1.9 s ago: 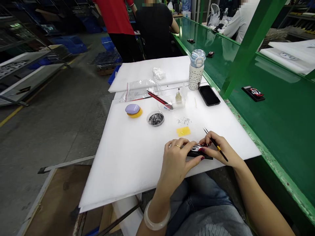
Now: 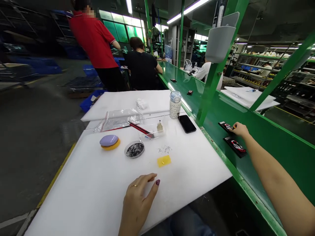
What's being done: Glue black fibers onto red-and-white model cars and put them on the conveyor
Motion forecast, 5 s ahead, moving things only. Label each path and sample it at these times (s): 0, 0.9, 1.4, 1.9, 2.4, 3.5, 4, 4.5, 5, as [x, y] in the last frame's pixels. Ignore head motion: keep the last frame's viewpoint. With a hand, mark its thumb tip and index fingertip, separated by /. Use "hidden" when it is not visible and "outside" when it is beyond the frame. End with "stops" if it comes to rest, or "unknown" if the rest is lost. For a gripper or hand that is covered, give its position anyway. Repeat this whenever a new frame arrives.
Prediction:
red-and-white model car on black base: [227, 127] [159, 205] [155, 199] stops
black tweezers with yellow band: [223, 155] [180, 175] [174, 124] [183, 177] [182, 174] [172, 139] [169, 135] [167, 139] [175, 142]
glue needle with black round head: [160, 123] [160, 123] [162, 119] [169, 183] [167, 187] [154, 121] stops
left hand: [157, 180]/[156, 177] [150, 228]/[148, 186] outside/[150, 180] [166, 230]/[150, 183] [166, 232]/[150, 183] [165, 229]/[150, 187] stops
right hand: [229, 127]/[233, 128] [163, 164]/[164, 163] [164, 118]/[170, 123] [168, 168]/[178, 176] [169, 164]/[179, 172] [162, 135]/[159, 137] [161, 143]/[164, 143] [159, 147]/[161, 147] [160, 148]/[170, 148]

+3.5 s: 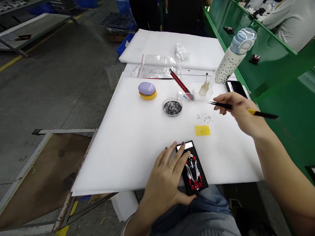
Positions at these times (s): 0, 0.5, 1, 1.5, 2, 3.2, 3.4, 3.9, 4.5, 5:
black tweezers with yellow band: [244, 110] [220, 104] [217, 108] [232, 115] [228, 129] [220, 151] [220, 152] stops
left hand: [196, 191]/[188, 152] [196, 192]/[188, 153] [195, 190]/[188, 153] [196, 190]/[188, 152] [198, 190]/[189, 153] [185, 162]/[186, 146] [185, 160]/[186, 147] [186, 161]/[186, 147] [183, 158]/[186, 147] [183, 159]/[186, 147]
right hand: [236, 98]/[214, 102] [205, 111]/[210, 111] [203, 115]/[206, 115] [209, 117]/[219, 121] [205, 132]/[217, 133] [206, 149]/[215, 156] [206, 150]/[215, 157] [206, 151]/[214, 156] stops

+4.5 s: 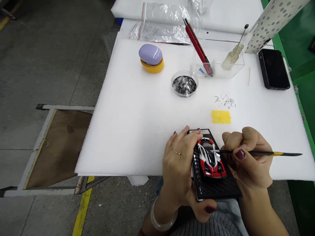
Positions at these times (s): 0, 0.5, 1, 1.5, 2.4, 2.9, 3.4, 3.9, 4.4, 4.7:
black tweezers with yellow band: [259, 153] [259, 153] [259, 154] [259, 154] [261, 156] [261, 156] [291, 140] [260, 128] [260, 130] [271, 139]
left hand: [200, 151]/[202, 137] [199, 153]/[202, 137] [199, 152]/[202, 137] [199, 152]/[202, 137] [237, 211]/[206, 137] [222, 193]/[204, 138] [223, 201]/[204, 138] [229, 208]/[204, 139] [232, 210]/[205, 139] [234, 211]/[205, 137]
right hand: [235, 149]/[246, 156] [234, 149]/[245, 155] [235, 150]/[245, 156] [234, 149]/[246, 155] [235, 151]/[245, 159] [235, 151]/[246, 159] [247, 128]/[262, 137] [228, 120]/[240, 126] [227, 121]/[240, 127] [238, 129]/[251, 137]

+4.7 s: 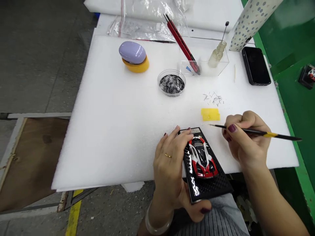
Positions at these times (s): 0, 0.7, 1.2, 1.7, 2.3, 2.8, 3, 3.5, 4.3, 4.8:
red-and-white model car on black base: [204, 162] [204, 162] [204, 162] [203, 162] [203, 162] [204, 162] [210, 162] [225, 167] [241, 159] outside
black tweezers with yellow band: [256, 132] [243, 144] [243, 147] [243, 147] [244, 147] [245, 145] [260, 146] [266, 159] [272, 167] outside
left hand: [224, 209]/[195, 136] [195, 159]/[193, 137] [197, 160]/[193, 136] [199, 166]/[193, 137] [204, 173]/[194, 137] [218, 208]/[194, 137] [236, 216]/[198, 137] [255, 214]/[205, 138] [266, 180]/[230, 145] [197, 139]/[187, 127]
right hand: [226, 125]/[238, 132] [222, 143]/[235, 151] [222, 148]/[234, 153] [221, 148]/[234, 154] [221, 148]/[233, 154] [230, 146]/[236, 150] [255, 138]/[238, 137] [260, 146]/[238, 148] [243, 159]/[254, 159] outside

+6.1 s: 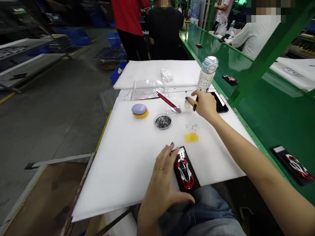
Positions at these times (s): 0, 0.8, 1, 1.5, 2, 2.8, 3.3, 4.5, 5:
black tweezers with yellow band: [196, 103] [223, 135] [215, 155] [215, 157] [205, 99] [208, 114] [204, 107] [208, 109] [212, 111]
glue needle with black round head: [187, 94] [197, 135] [195, 158] [195, 159] [191, 92] [188, 95] stops
left hand: [194, 191]/[176, 148] [165, 159]/[164, 152] [166, 160]/[165, 153] [170, 165]/[166, 154] [188, 188]/[181, 157] [192, 181]/[179, 158] [189, 180]/[179, 158] [189, 182]/[178, 158] [191, 186]/[178, 158]
right hand: [190, 97]/[192, 97] [203, 119]/[210, 127] [199, 148]/[207, 155] [199, 147]/[207, 154] [194, 86]/[197, 93] [191, 113]/[193, 112] [194, 115]/[197, 115] [198, 117]/[202, 113] [197, 118]/[207, 116]

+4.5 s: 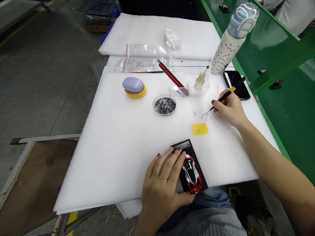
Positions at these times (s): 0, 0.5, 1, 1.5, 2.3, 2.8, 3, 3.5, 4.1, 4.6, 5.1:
red-and-white model car on black base: [190, 168] [191, 169] [195, 179] [190, 170] [191, 169] [188, 164] stops
black tweezers with yellow band: [227, 94] [239, 97] [245, 137] [234, 126] [241, 150] [222, 155] [218, 155] [213, 155] stops
left hand: [195, 184]/[184, 155] [198, 189]/[184, 154] [229, 211]/[202, 147] [204, 202]/[185, 147] [206, 205]/[184, 149] [200, 198]/[183, 145] [197, 194]/[182, 144] [197, 201]/[181, 144] [195, 197]/[181, 144] [198, 196]/[182, 145] [196, 199]/[181, 145]
right hand: [212, 104]/[219, 100] [214, 106]/[227, 104] [215, 142]/[227, 142] [208, 127]/[219, 129] [220, 143]/[235, 148] [207, 150]/[222, 154] [205, 150]/[220, 155] [197, 150]/[217, 155] [200, 151]/[218, 155] [198, 151]/[217, 156] [198, 151]/[216, 156]

